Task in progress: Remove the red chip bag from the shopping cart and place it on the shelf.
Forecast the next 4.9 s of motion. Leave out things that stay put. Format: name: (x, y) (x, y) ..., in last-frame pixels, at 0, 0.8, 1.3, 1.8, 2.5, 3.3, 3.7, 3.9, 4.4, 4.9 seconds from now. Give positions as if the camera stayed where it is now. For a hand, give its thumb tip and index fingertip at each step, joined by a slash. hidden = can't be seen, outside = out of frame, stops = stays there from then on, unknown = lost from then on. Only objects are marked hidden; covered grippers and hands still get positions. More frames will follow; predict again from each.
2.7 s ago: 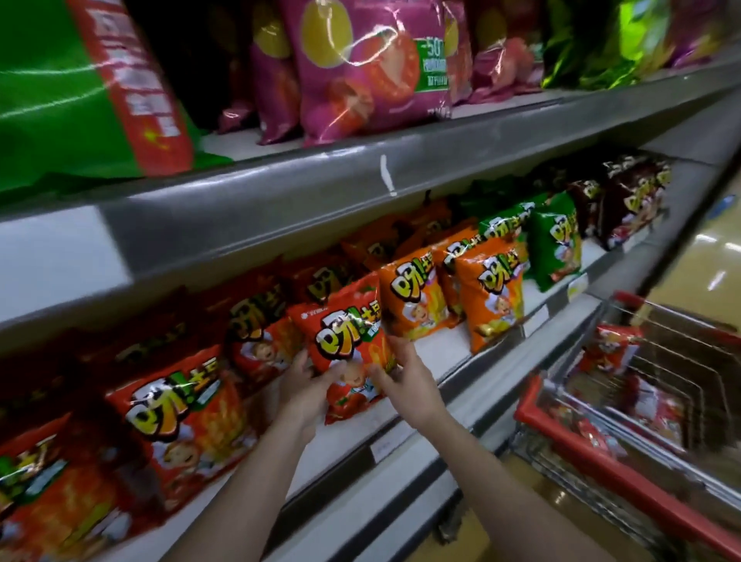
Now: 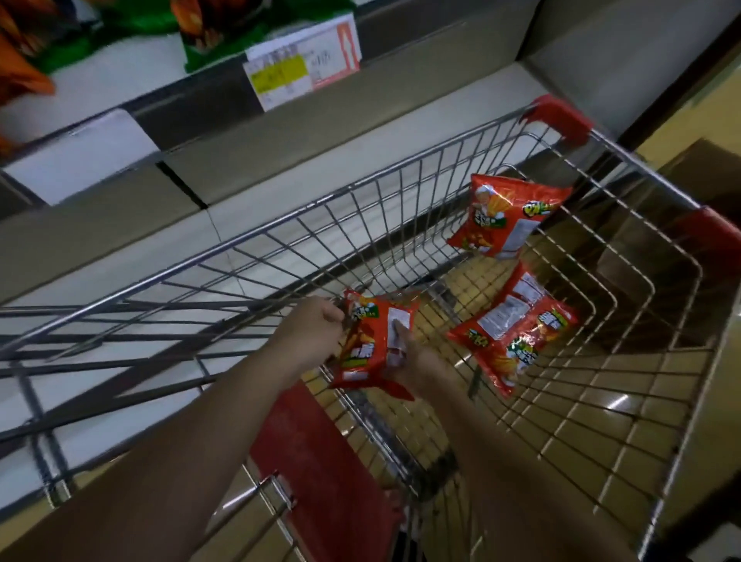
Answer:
red chip bag: (373, 344) (377, 315) (315, 320) hidden hidden hidden hidden hidden hidden outside
red chip bag: (513, 328) (530, 311) (477, 287) hidden hidden hidden outside outside outside outside
left hand: (337, 321)/(348, 325) (371, 292)/(342, 286) (277, 284)/(268, 224) unknown
right hand: (385, 353)/(384, 336) (481, 360)/(473, 314) (525, 252)/(520, 259) unknown

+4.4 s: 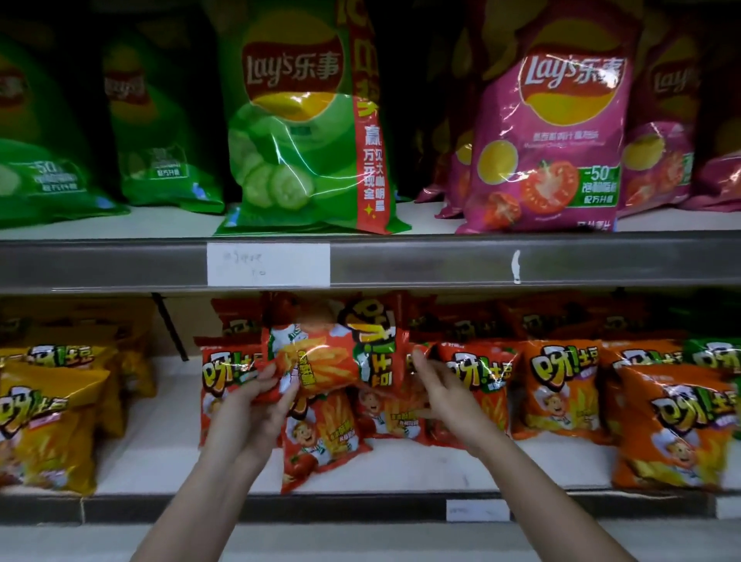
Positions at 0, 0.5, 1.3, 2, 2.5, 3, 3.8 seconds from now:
red chip bag: (336, 344) (486, 419) (493, 429) stops
red chip bag: (318, 438) (318, 438) (312, 410) (377, 420) (389, 423) stops
red chip bag: (228, 377) (228, 377) (228, 377) (228, 377) (231, 390) (267, 381) (299, 362)
red chip bag: (237, 316) (237, 316) (237, 316) (237, 316) (237, 316) (237, 316) (254, 344)
left hand: (280, 375)/(280, 360) (418, 446)/(403, 427) (330, 416)/(279, 422) (385, 439)/(365, 413) (236, 391)/(200, 385) (280, 401)/(259, 380) (263, 346)/(246, 352)
right hand: (407, 353)/(410, 359) (501, 380)/(492, 360) (390, 433)/(390, 407) (386, 439)/(397, 396) (296, 439)/(307, 396) (278, 429)/(315, 377) (303, 454)/(310, 400)

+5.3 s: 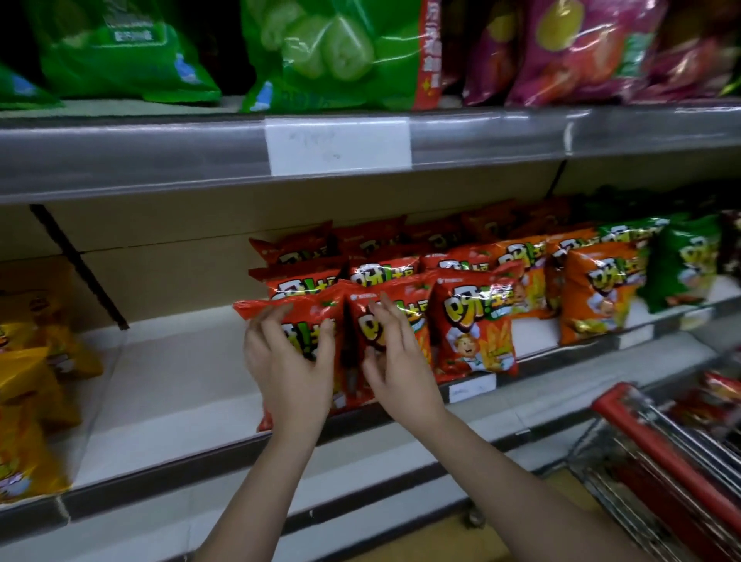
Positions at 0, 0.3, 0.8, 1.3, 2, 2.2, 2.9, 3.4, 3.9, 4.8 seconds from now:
red chip bag: hidden (722, 402) (722, 402) (722, 402) (722, 402) (722, 402) (725, 398) (694, 412) outside outside
left hand: (327, 319)/(289, 306) (394, 356)/(386, 336) (638, 406)/(647, 393) outside outside outside outside outside outside outside
right hand: (364, 345)/(370, 297) (452, 353)/(502, 323) (669, 423)/(651, 385) outside outside outside outside outside outside outside

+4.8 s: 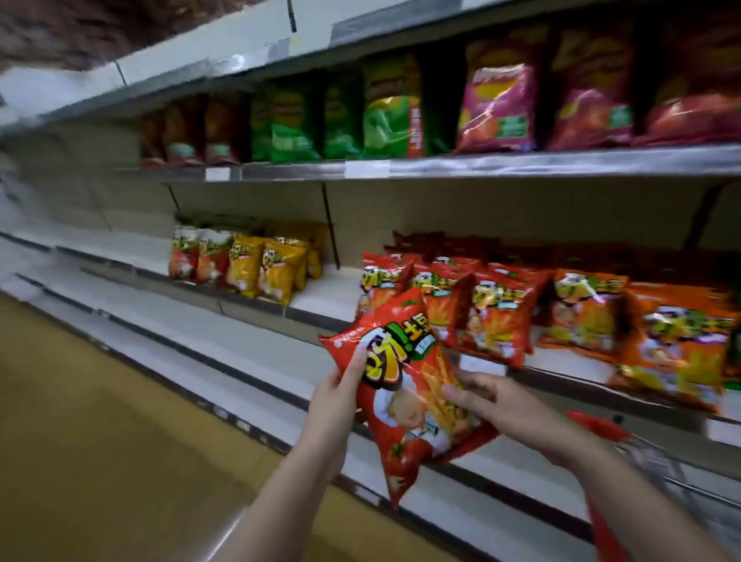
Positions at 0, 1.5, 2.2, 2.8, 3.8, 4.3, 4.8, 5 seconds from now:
red chip bag: (405, 388) (374, 265) stops
row of yellow chip bags: (281, 270) (281, 270) (281, 270) (281, 271) (300, 268) (306, 274) (301, 263) (301, 263)
left hand: (370, 349)/(382, 363) (355, 267)/(354, 260) (360, 275)/(361, 257) (269, 264)/(260, 261) (293, 259)/(289, 248) (302, 264)/(303, 257) (247, 249)/(241, 247) (237, 262)/(224, 258)
right hand: (442, 389)/(437, 385) (358, 271)/(374, 268) (360, 274)/(379, 259) (308, 257)/(318, 255) (327, 251)/(316, 250) (329, 235)/(334, 243) (275, 225)/(280, 225) (263, 237)/(266, 235)

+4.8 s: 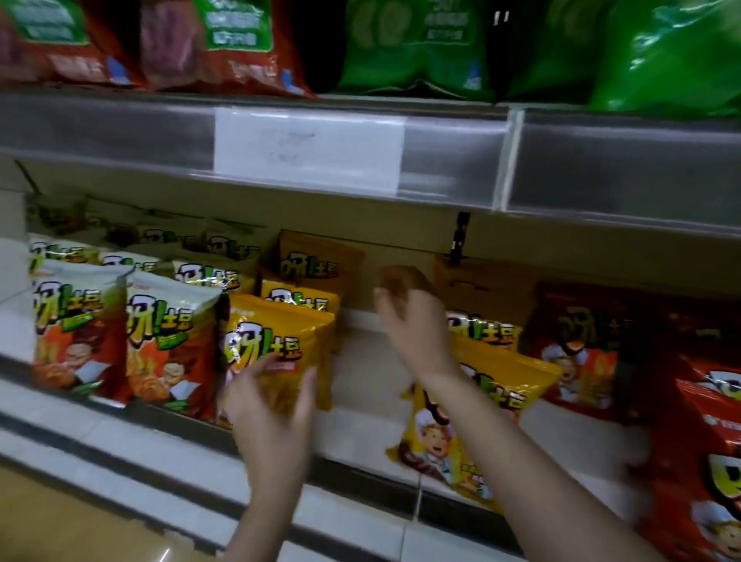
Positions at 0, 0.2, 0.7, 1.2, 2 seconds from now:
row of yellow chip bags: (276, 357) (275, 372) (296, 377) (321, 388) (317, 391)
left hand: (320, 373)/(280, 351) (268, 389)/(212, 360) (290, 404)/(269, 369) (319, 402)/(296, 372) (434, 436)/(415, 388)
right hand: (378, 286)/(379, 279) (304, 292)/(314, 289) (315, 292)/(316, 310) (344, 298)/(349, 309) (513, 415)/(558, 392)

